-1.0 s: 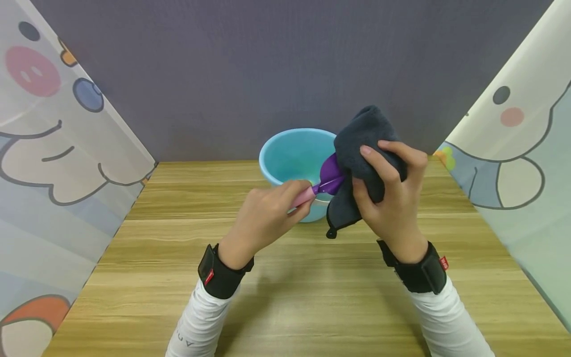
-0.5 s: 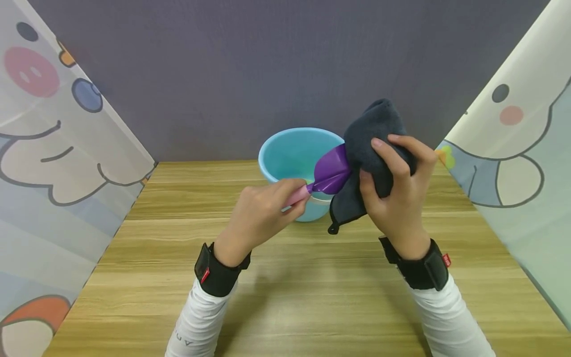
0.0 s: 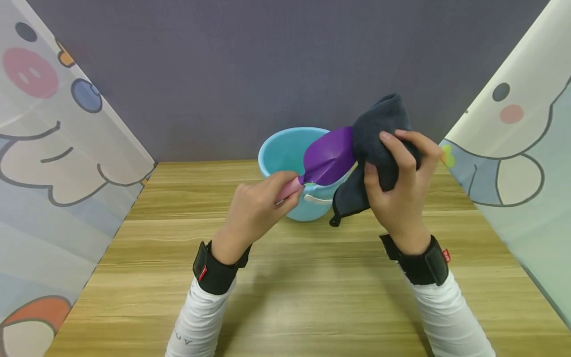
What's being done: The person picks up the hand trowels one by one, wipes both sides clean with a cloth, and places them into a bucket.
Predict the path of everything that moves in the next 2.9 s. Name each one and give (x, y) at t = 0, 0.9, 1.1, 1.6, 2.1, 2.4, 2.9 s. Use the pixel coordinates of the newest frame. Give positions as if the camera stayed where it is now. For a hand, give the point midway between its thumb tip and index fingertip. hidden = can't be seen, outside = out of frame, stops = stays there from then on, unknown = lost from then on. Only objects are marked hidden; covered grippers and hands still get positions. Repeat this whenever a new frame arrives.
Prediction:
purple trowel with pink handle: (314, 170) (293, 152) (293, 153) (300, 169) (306, 183) stops
dark gray cloth: (378, 152) (369, 151) (369, 153) (364, 159) (364, 159) (381, 150) hidden
left hand: (295, 186) (270, 171) (278, 166) (293, 173) (308, 180) (307, 176) unknown
right hand: (381, 146) (372, 146) (371, 146) (366, 150) (367, 149) (385, 137) unknown

